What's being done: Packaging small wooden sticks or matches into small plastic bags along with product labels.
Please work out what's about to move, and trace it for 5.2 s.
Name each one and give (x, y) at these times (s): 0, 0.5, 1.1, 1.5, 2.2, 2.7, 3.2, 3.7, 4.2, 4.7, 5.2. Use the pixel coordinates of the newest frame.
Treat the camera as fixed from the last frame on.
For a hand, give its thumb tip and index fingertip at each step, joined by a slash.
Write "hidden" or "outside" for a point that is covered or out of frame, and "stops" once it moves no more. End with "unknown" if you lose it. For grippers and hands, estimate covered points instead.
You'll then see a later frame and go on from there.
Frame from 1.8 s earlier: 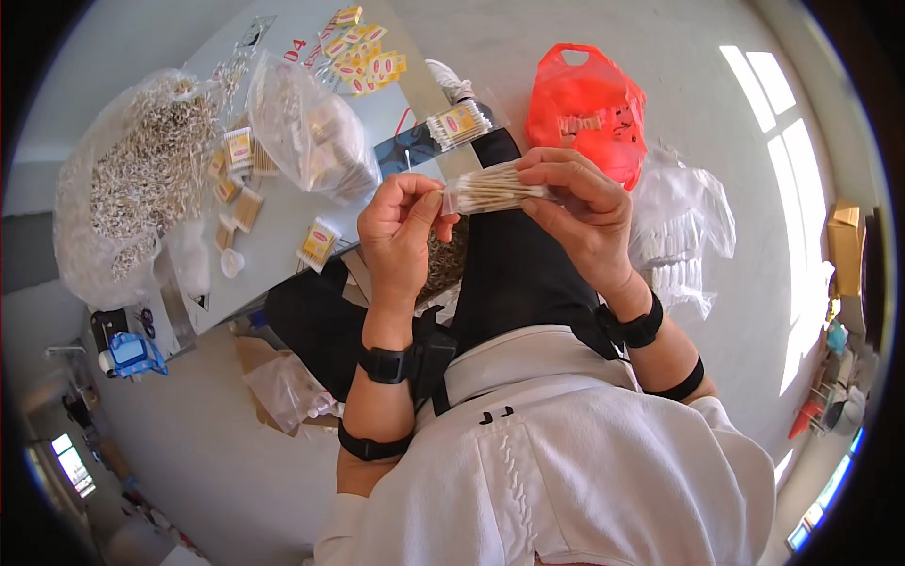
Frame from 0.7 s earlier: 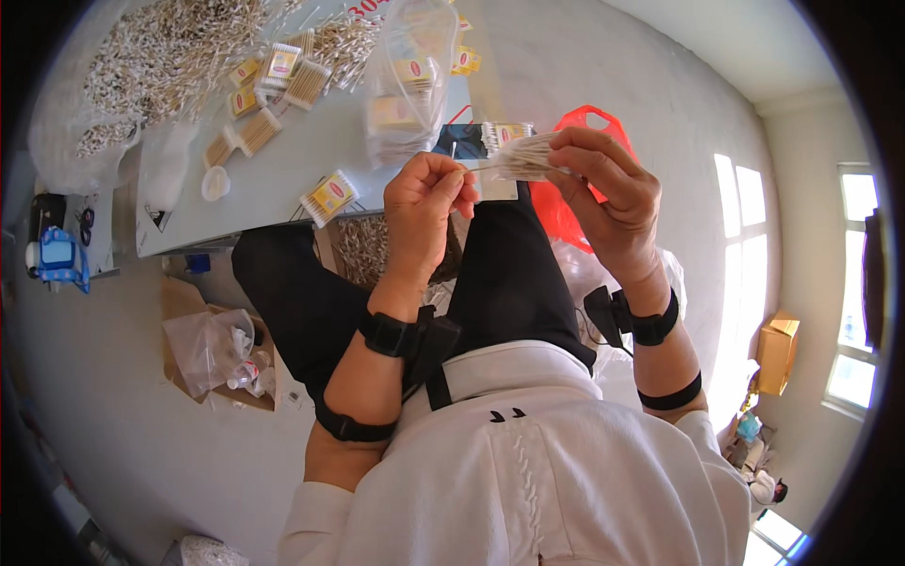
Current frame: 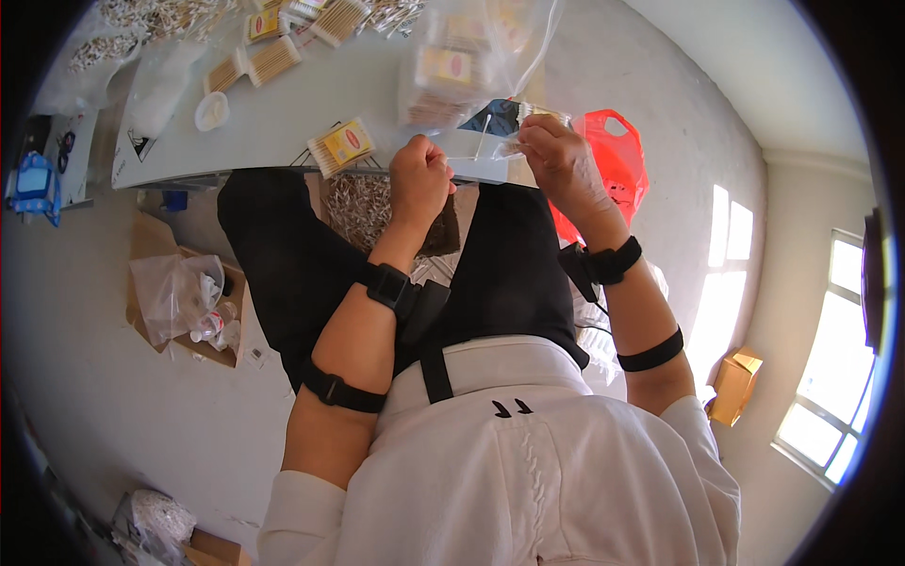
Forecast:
clear bag of cotton swabs with yellow label: (523, 143) (529, 147) (551, 144) (569, 165) (570, 179) (583, 187) (582, 190) (563, 208) (552, 209) (560, 210) (560, 234)
left hand: (441, 154)/(444, 158) (439, 154)/(438, 160) (440, 154)/(441, 160) (449, 157)/(446, 151) (523, 189)/(517, 176) (563, 211)/(548, 203) (554, 205)/(548, 198) (565, 196)/(560, 186) (543, 164)/(543, 154) (557, 204)/(550, 163) (553, 228)/(554, 197)
right hand: (529, 147)/(526, 139) (549, 144)/(546, 137) (581, 149)/(583, 144) (596, 173)/(597, 165) (610, 192)/(613, 182) (604, 209)/(611, 198) (603, 213)/(611, 204) (587, 210)/(582, 203) (581, 216)/(563, 197) (597, 209)/(572, 193) (578, 234)/(557, 219)

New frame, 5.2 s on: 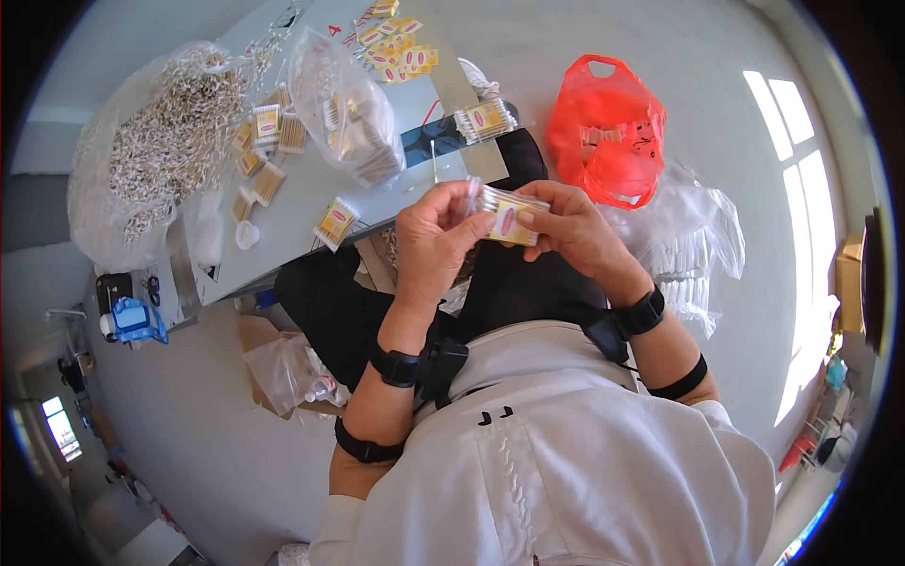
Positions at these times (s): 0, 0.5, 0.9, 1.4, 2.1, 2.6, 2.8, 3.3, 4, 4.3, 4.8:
clear bag of cotton swabs with yellow label: (508, 216) (522, 211) (520, 206) (508, 194) (512, 190) (515, 185) (517, 181) (514, 178) (513, 190) stops
left hand: (491, 216)/(483, 188) (513, 221)/(505, 208) (498, 218)/(499, 204) (469, 205)/(454, 178) (469, 197)/(460, 192) (481, 197)/(466, 192) (483, 201)/(466, 194) (480, 178)/(473, 180) (489, 190)/(476, 191) (489, 199)/(475, 196) (491, 197)/(483, 185)
right hand: (523, 208)/(507, 203) (547, 191)/(528, 191) (547, 183)/(526, 186) (529, 188)/(516, 176) (527, 198)/(520, 175) (526, 201)/(522, 169) (531, 199)/(530, 167) (524, 205)/(524, 169) (534, 179)/(519, 172) stops

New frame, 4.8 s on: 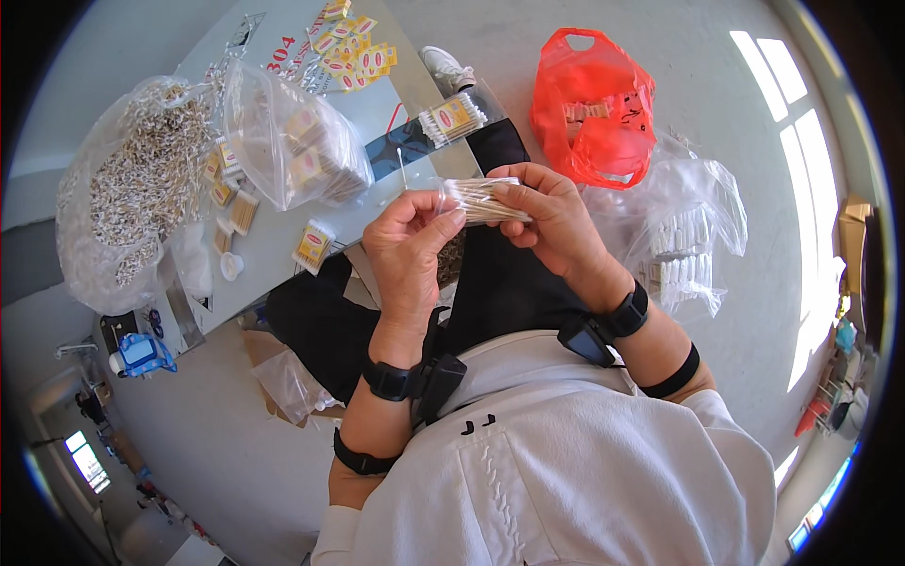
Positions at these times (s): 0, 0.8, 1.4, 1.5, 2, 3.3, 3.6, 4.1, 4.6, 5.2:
clear bag of cotton swabs with yellow label: (485, 201) (480, 198) (481, 196) (478, 197) (478, 202) (484, 198) (503, 198) (520, 206) (563, 208) (557, 203)
left hand: (459, 212)/(448, 201) (455, 220)/(445, 222) (456, 222)/(440, 227) (451, 214)/(435, 218) (475, 200)/(458, 181) (494, 209)/(476, 184) (495, 210)/(478, 202) (503, 227)/(491, 240) (388, 212)/(379, 206) (384, 199)/(378, 197)
right hand: (502, 183)/(493, 180) (501, 204)/(493, 167) (500, 207)/(497, 170) (499, 208)/(495, 170) (504, 199)/(497, 166) (512, 154)/(495, 173) (536, 142)/(501, 166) (539, 142)/(510, 170) (571, 158)/(547, 179) (562, 155)/(539, 179)

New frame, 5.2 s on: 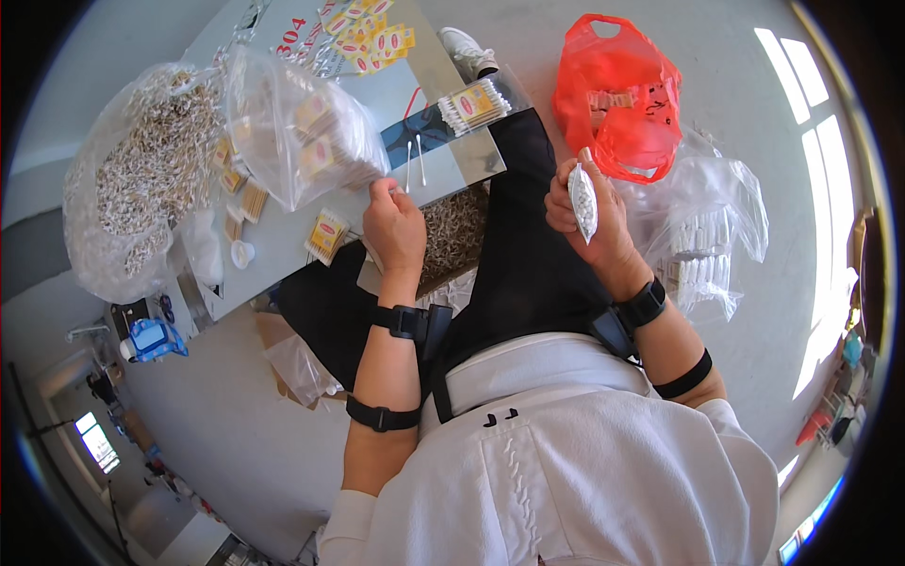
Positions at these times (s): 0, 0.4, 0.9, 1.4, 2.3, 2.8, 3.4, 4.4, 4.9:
clear bag of cotton swabs with yellow label: (583, 201) (581, 198) (574, 195) (577, 189) (552, 184) (542, 180) (526, 186) (519, 174) (520, 173)
single wooden cotton swab: (421, 160) (426, 161) (413, 166) (426, 164) (480, 169) (551, 226) (542, 239) (542, 200) hidden
single wooden cotton swab: (409, 166) (409, 166) (409, 166) (409, 166) (458, 174) (517, 224) (509, 230) (512, 191) hidden
left hand: (400, 187)/(395, 184) (425, 182)/(415, 183) (405, 191)/(401, 196) (416, 188)/(399, 188) (443, 196)/(444, 209) (487, 238)/(491, 246) (481, 238)/(486, 239) (483, 215)/(483, 183) (504, 201)/(493, 188)
right hand: (590, 150)/(565, 174) (584, 148)/(563, 176) (577, 147)/(559, 180) (577, 148)/(561, 182) (577, 140)/(552, 161) (586, 131)/(561, 161) (562, 131)/(562, 165) (557, 138)/(537, 165) (561, 138)/(532, 159)

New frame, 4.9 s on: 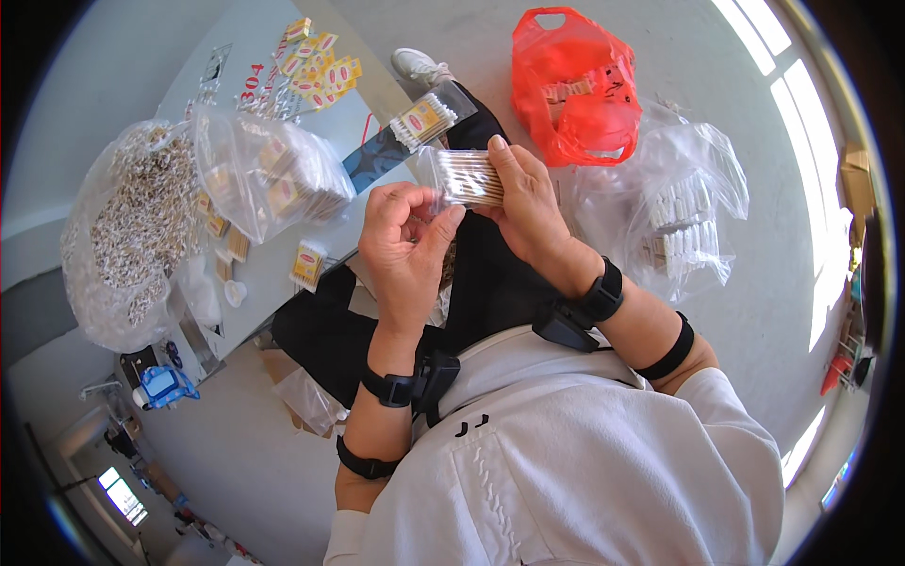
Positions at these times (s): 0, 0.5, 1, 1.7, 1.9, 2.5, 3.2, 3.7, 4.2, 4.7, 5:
clear bag of cotton swabs with yellow label: (465, 177) (447, 171) (438, 178) (442, 209) (439, 210) (439, 227) (421, 242) (423, 253) (421, 243) (442, 241) (447, 252)
left hand: (451, 206)/(439, 196) (410, 194)/(404, 197) (408, 195)/(397, 207) (433, 223)/(422, 231) (433, 222)/(423, 229) (408, 228)/(413, 225) (402, 263)/(399, 254) (411, 292)/(406, 275) (398, 270)/(400, 260) (427, 255)/(425, 245) (425, 259)/(424, 249)
right hand: (500, 136)/(479, 161) (473, 197)/(465, 143) (476, 197)/(470, 145) (464, 214)/(458, 201) (464, 217)/(463, 206) (469, 225)/(471, 217) (464, 252)/(460, 243) (472, 291)/(453, 265) (470, 272)/(463, 260) (471, 254)/(472, 249) (475, 247)/(477, 240)

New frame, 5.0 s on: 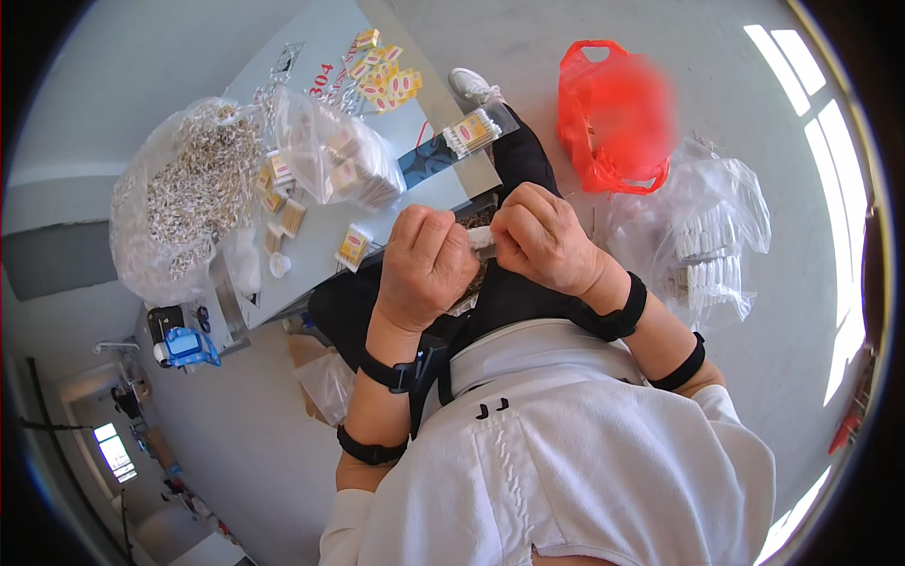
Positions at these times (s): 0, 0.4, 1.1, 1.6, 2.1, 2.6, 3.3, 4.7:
clear bag of cotton swabs with yellow label: (479, 236) (473, 242) (462, 236) (461, 230) (457, 226) (451, 214) (449, 220) (430, 177)
clear bag of cotton swabs with yellow label: (353, 246) (353, 246) (353, 246) (353, 246) (353, 246) (353, 246) (353, 246) (366, 268)
left hand: (460, 241)/(460, 230) (432, 241)/(437, 233) (432, 250)/(412, 221) (444, 234)/(429, 227) (438, 227)/(427, 229) (421, 220)/(415, 230) (418, 225)/(410, 232) (376, 267)/(370, 262)
right hand: (504, 237)/(505, 228) (520, 222)/(524, 216) (479, 197)/(451, 199) (476, 190)/(449, 189) (475, 190)/(450, 192) (474, 212)/(465, 180) (477, 219)/(465, 192) (440, 212)/(441, 205)

